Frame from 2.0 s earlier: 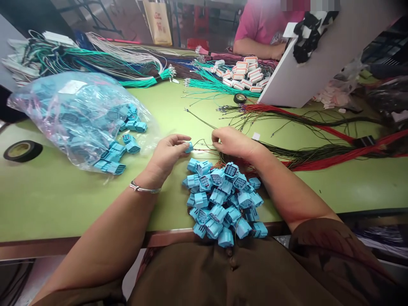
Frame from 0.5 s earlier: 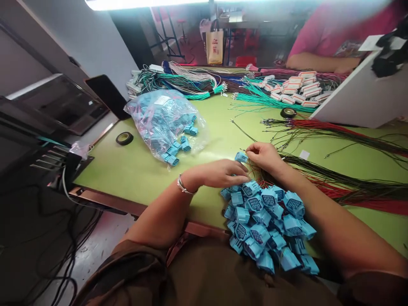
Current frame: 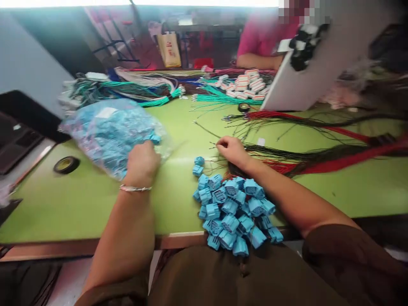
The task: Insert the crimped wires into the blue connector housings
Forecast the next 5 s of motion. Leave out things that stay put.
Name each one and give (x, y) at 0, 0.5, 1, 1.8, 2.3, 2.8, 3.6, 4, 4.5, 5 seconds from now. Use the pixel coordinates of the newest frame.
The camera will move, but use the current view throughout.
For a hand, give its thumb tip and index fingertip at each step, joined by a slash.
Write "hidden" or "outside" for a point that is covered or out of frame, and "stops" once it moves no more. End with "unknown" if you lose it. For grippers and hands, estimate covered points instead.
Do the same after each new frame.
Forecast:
blue connector housing: hidden (202, 143) (209, 141) (210, 143) (213, 145) (215, 147) (214, 150) (211, 144) stops
thin black crimped wire: hidden hidden hidden hidden hidden hidden (200, 118) (220, 143) (218, 147) (216, 146)
left hand: (157, 155)/(155, 151) (201, 142)/(200, 138) (211, 140)/(211, 136) (209, 140)/(210, 137) (216, 146)/(213, 140) (216, 148)/(215, 142) (214, 149)/(216, 144) (210, 143)/(212, 138) (212, 143)/(213, 139) (215, 146)/(214, 141)
right hand: (219, 146)/(216, 148) (220, 143)/(220, 146) (221, 142)/(222, 144) (222, 144)/(222, 145) (219, 146)/(219, 147) (220, 149)/(221, 150) (199, 119)/(199, 119) (223, 140)/(222, 144) (221, 148)/(219, 151) (218, 148)/(217, 152)

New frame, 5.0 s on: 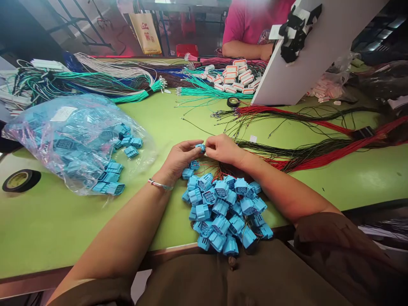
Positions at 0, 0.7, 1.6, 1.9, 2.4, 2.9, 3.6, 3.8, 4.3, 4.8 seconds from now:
blue connector housing: (201, 148) (202, 149) (191, 168) stops
blue connector housing: hidden hidden hidden (136, 145) (191, 148) (196, 150) (199, 151) (201, 152) (196, 147) (196, 148)
thin black crimped wire: hidden hidden hidden hidden hidden hidden hidden hidden (200, 129) (190, 116)
left hand: (204, 149)/(202, 142) (206, 151)/(205, 144) (135, 150)/(131, 153) (143, 153)/(138, 150) (193, 137)/(195, 139) (198, 144)/(201, 143) (204, 144)/(199, 146) (206, 145)/(200, 147) (201, 146)/(200, 143) (197, 142)/(198, 146)
right hand: (207, 150)/(206, 153) (212, 151)/(209, 153) (205, 148)/(205, 149) (207, 148)/(204, 151) (209, 148)/(208, 151) (207, 149)/(208, 151) (208, 151)/(206, 152) (208, 153)/(207, 154) (204, 130)/(202, 130) (192, 121)/(191, 123)

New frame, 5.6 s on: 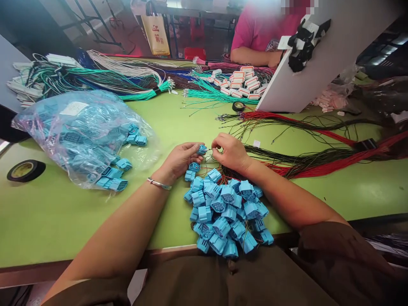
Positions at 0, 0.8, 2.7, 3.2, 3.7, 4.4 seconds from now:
red and black wire bundle with blue connectors: (226, 208) (226, 208) (284, 250) (329, 225) (242, 191) (224, 163)
left hand: (204, 145)/(205, 146) (201, 156)/(199, 152) (301, 270)/(277, 228) outside/(359, 165) (270, 179)/(266, 170) (247, 175)/(239, 175)
right hand: (215, 149)/(213, 151) (262, 108)/(255, 102) (366, 177)/(304, 176) outside/(370, 107) (332, 193)/(366, 150) (259, 170)/(256, 160)

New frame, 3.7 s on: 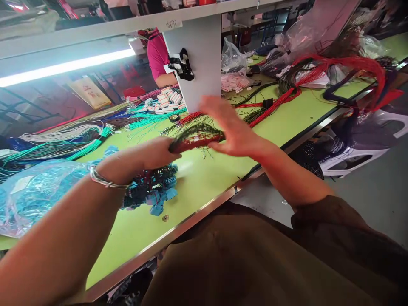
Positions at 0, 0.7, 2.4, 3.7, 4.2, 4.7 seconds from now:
red and black wire bundle with blue connectors: (156, 170) (156, 162) (161, 168) (165, 184) (167, 182) (170, 180)
black tape roll: (174, 118) (174, 118) (164, 113) (210, 164) (201, 174) (213, 154)
left hand: (184, 155)/(177, 151) (168, 161)/(168, 164) (174, 166)/(179, 170) (177, 166)/(174, 164) unknown
right hand: (206, 144)/(197, 115) (183, 154)/(184, 148) (171, 116)/(172, 115) (207, 167)/(207, 166) (204, 171)/(201, 175) (213, 161)/(210, 156)

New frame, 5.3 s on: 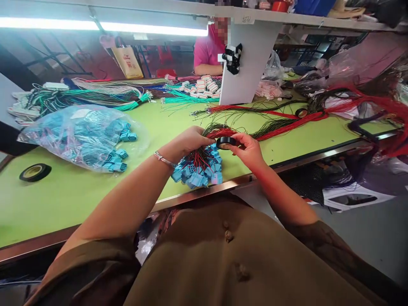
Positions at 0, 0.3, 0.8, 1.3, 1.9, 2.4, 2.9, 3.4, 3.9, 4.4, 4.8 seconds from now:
red and black wire bundle with blue connectors: (199, 157) (195, 159) (201, 158) (207, 157) (178, 160) (170, 156) (170, 156) (170, 156) (170, 156) (178, 161) (178, 161)
black tape roll: (226, 142) (223, 146) (228, 150) (235, 144) (232, 137) (224, 141) (221, 143) (220, 146) (223, 138) (217, 153) (218, 155)
right hand: (225, 147)/(229, 141) (226, 150)/(227, 144) (230, 155)/(218, 152) (233, 150)/(234, 143) (236, 140)/(237, 135) (227, 140)/(230, 139) (225, 143)/(227, 142) (228, 140)/(227, 130) (222, 144)/(222, 147) (213, 156)/(218, 161) (214, 158)/(219, 163)

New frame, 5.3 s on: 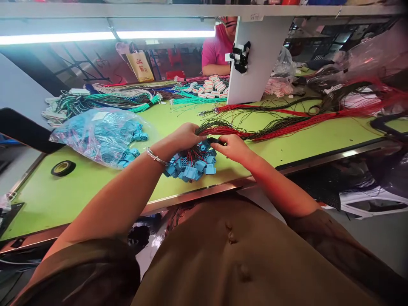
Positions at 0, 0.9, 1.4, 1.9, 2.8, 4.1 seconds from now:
red and black wire bundle with blue connectors: (193, 155) (190, 160) (193, 158) (197, 156) (189, 159) (187, 164)
black tape roll: (216, 142) (213, 148) (197, 120) (201, 129) (208, 143) (199, 143)
left hand: (207, 140)/(202, 141) (198, 145)/(199, 145) unknown
right hand: (209, 145)/(220, 150) (208, 150)/(219, 156) (188, 107)/(199, 121) (207, 135)/(210, 146) (203, 152)/(206, 152) (198, 148)/(202, 153)

